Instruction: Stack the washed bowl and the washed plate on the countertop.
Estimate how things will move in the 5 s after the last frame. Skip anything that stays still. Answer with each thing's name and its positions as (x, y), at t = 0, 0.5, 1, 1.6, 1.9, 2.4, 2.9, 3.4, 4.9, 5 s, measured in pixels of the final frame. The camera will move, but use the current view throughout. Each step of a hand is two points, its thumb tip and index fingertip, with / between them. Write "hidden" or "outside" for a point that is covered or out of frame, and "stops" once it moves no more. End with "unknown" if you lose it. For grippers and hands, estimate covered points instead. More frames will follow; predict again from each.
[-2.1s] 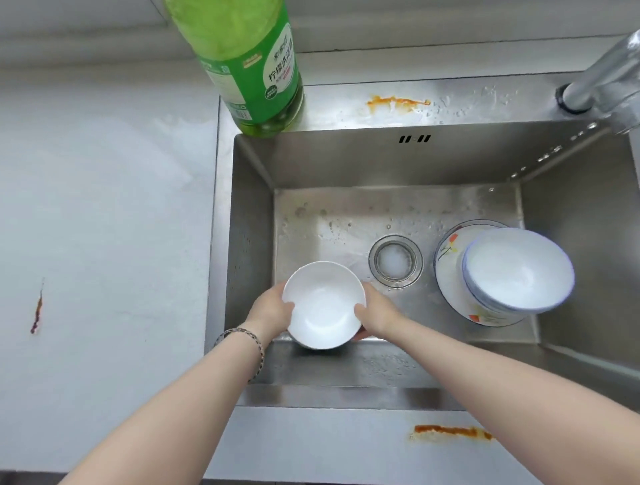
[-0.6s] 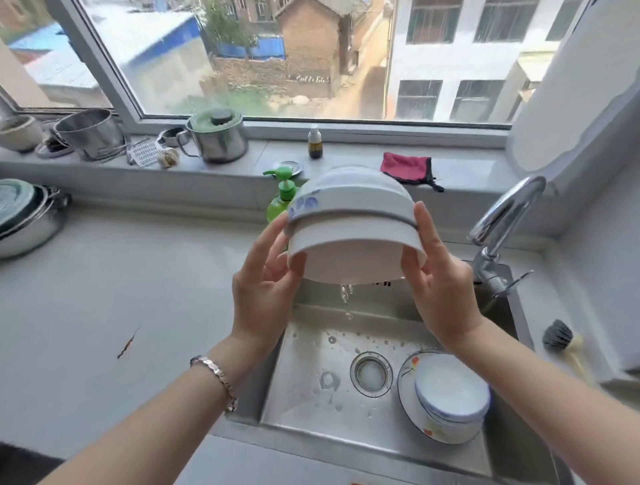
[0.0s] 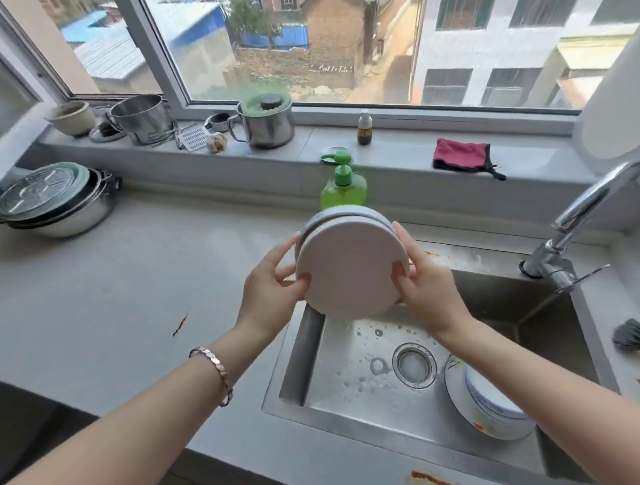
stack of two white bowls: (350, 264) (276, 313) (282, 249) (276, 243) stops
stack of blue-rimmed bowls: (494, 397) (494, 397) (494, 397) (494, 397) (494, 397) (499, 387) (483, 385) (411, 286) (380, 245) (368, 278)
left hand: (307, 276)/(303, 232) (237, 300)/(247, 286) (241, 259)/(245, 260) (369, 354)/(374, 356) (438, 387)/(444, 388) (478, 370)/(461, 356) (455, 374)/(463, 345) (385, 293)/(385, 235) (334, 263)/(328, 192) (323, 290)/(330, 224)
right hand: (392, 263)/(397, 218) (297, 315)/(290, 292) (290, 254)/(294, 247) (469, 398)/(464, 403) (528, 393)/(542, 406) (528, 413)/(520, 392) (525, 398)/(517, 365) (453, 304)/(466, 251) (410, 263)/(421, 198) (400, 286)/(401, 228)

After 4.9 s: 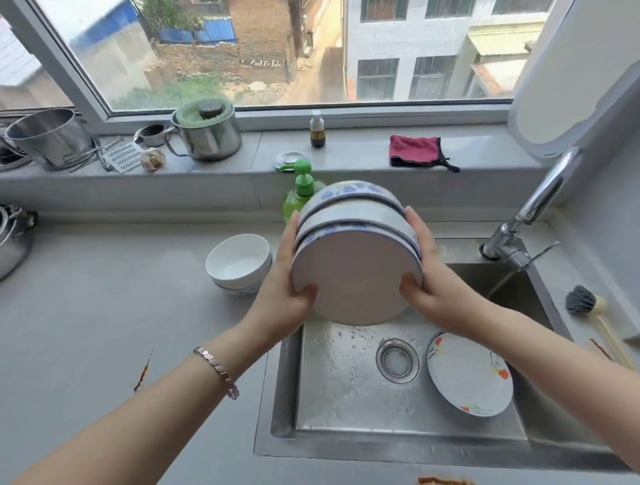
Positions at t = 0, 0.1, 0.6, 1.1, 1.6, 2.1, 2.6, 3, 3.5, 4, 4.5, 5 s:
stack of blue-rimmed bowls: (356, 256) (347, 290) (246, 349) (224, 321) (216, 323) stops
stack of floral plates: (469, 373) (469, 373) (469, 373) (469, 373) (469, 373) (463, 375) (471, 355) (505, 342) (438, 305) (398, 274) (411, 276) (395, 307)
left hand: (316, 288)/(300, 214) (308, 319)/(304, 245) (201, 370)/(220, 331) (184, 324)/(188, 313) (382, 374)/(391, 374) (419, 383)/(425, 380) (418, 375)/(423, 372) (434, 350)/(416, 337) (375, 307)/(389, 295) (336, 271)/(333, 267) (350, 281)/(342, 265) (335, 314)/(331, 295)
right hand: (395, 277)/(399, 210) (387, 300)/(378, 239) (272, 349)/(260, 328) (234, 305)/(243, 311) (450, 400)/(449, 398) (496, 393)/(491, 393) (508, 362)/(502, 366) (532, 323)/(537, 327) (497, 294)/(478, 275) (465, 269)/(454, 245) (478, 274)/(471, 247) (451, 303)/(441, 281)

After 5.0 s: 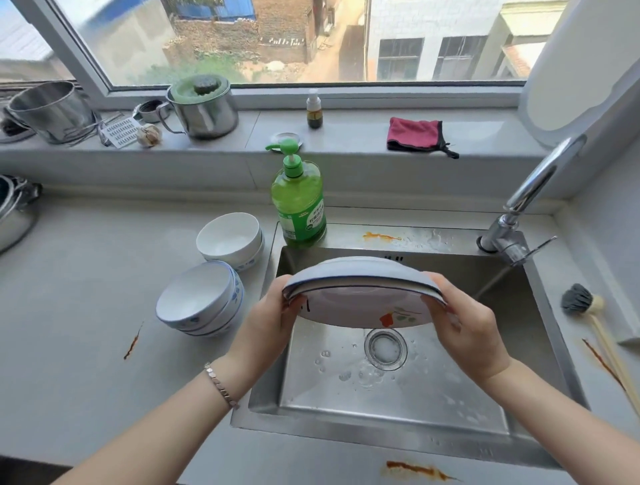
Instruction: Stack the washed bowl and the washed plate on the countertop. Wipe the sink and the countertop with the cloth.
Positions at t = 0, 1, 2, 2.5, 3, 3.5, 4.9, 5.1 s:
stack of floral plates: (364, 293) (183, 402) (191, 369) (195, 352) (195, 352) hidden hidden hidden
long-handled dish brush: (603, 338) hidden (607, 339) (512, 295) (390, 201) (418, 169) hidden hidden
green dish soap pump bottle: (299, 200) (299, 200) (299, 200) (299, 200) (299, 200) (304, 205) (527, 59) (517, 62)
left hand: (303, 297)/(303, 278) (148, 385)/(137, 388) (438, 334)/(443, 341) (359, 293)/(367, 294) (290, 159)/(276, 127) (316, 155)/(307, 148) outside outside
right hand: (423, 293)/(417, 269) (233, 383)/(234, 392) (608, 347)/(596, 346) (503, 299)/(501, 302) (367, 209)/(374, 213) (402, 179)/(410, 175) unknown

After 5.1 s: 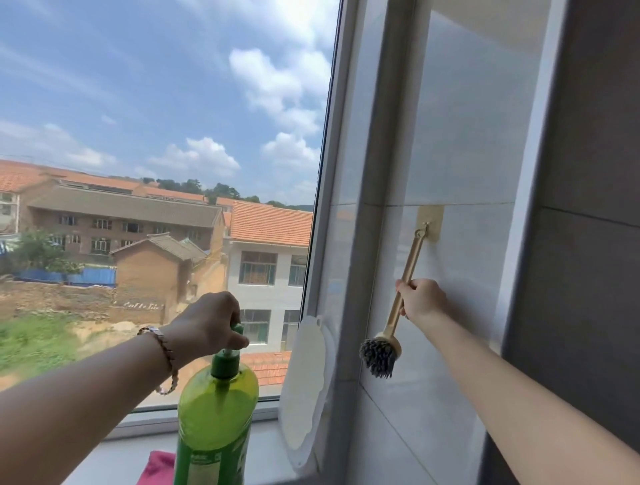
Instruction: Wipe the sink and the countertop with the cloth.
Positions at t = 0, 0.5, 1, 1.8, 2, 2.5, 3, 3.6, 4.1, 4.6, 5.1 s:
long-handled dish brush: (401, 296) (405, 300) (345, 367) hidden hidden hidden hidden hidden hidden hidden hidden
green dish soap pump bottle: (216, 425) (194, 439) outside (119, 440) (120, 440) (131, 411) (133, 423) stops
pink cloth with black trim: (158, 468) (158, 468) (158, 468) (158, 468) (158, 468) (158, 468) outside outside outside outside outside
left hand: (248, 340)/(239, 328) (219, 351)/(213, 335) (105, 430)/(114, 409) (101, 386)/(104, 344) (88, 436)/(76, 389) (121, 401)/(112, 364) outside outside outside outside outside
right hand: (396, 278)/(395, 298) (383, 341)/(388, 327) outside/(132, 420) (61, 429)/(137, 385) outside/(143, 437) (178, 472)/(171, 470) outside/(155, 477) outside outside outside outside

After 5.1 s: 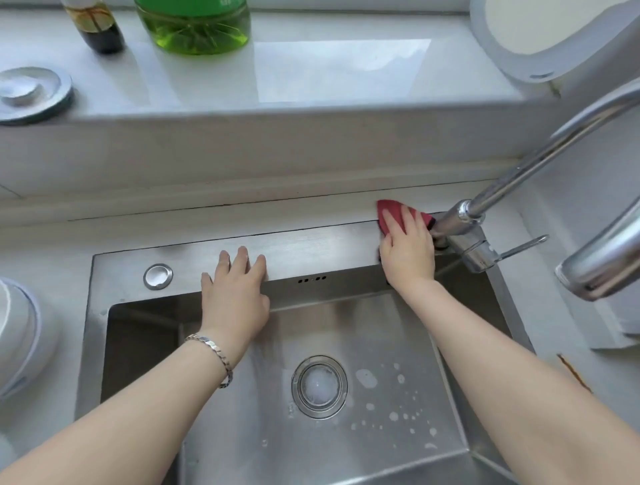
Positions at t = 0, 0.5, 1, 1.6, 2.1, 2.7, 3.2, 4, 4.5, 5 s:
pink cloth with black trim: (402, 222) (500, 340) (487, 206) (531, 278) (618, 385) (591, 420) outside outside outside outside
left hand: (251, 294)/(258, 266) (305, 338)/(308, 303) (407, 333)/(400, 320) (420, 367)/(415, 354) (403, 435)/(398, 416) (395, 468)/(395, 453) outside outside outside outside
right hand: (389, 235)/(386, 212) (498, 350)/(483, 318) (478, 209)/(460, 189) (515, 285)/(483, 275) (625, 399)/(586, 359) (598, 439)/(562, 398) outside/(526, 460) outside outside outside

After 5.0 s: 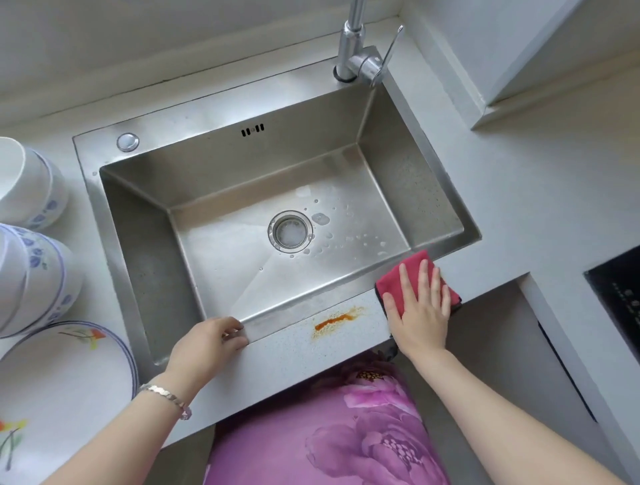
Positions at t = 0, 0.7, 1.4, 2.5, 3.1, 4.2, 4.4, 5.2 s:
pink cloth with black trim: (416, 290) (369, 305) (207, 379) (93, 222) (106, 164) outside outside outside
left hand: (245, 333)/(244, 325) (168, 342)/(180, 327) (56, 374)/(69, 353) (93, 282)/(111, 275) (129, 266)/(108, 233) outside/(20, 276) outside outside
right hand: (384, 292)/(404, 262) (344, 301)/(346, 278) (194, 414)/(180, 394) (93, 240)/(80, 222) (131, 181)/(112, 167) outside outside outside

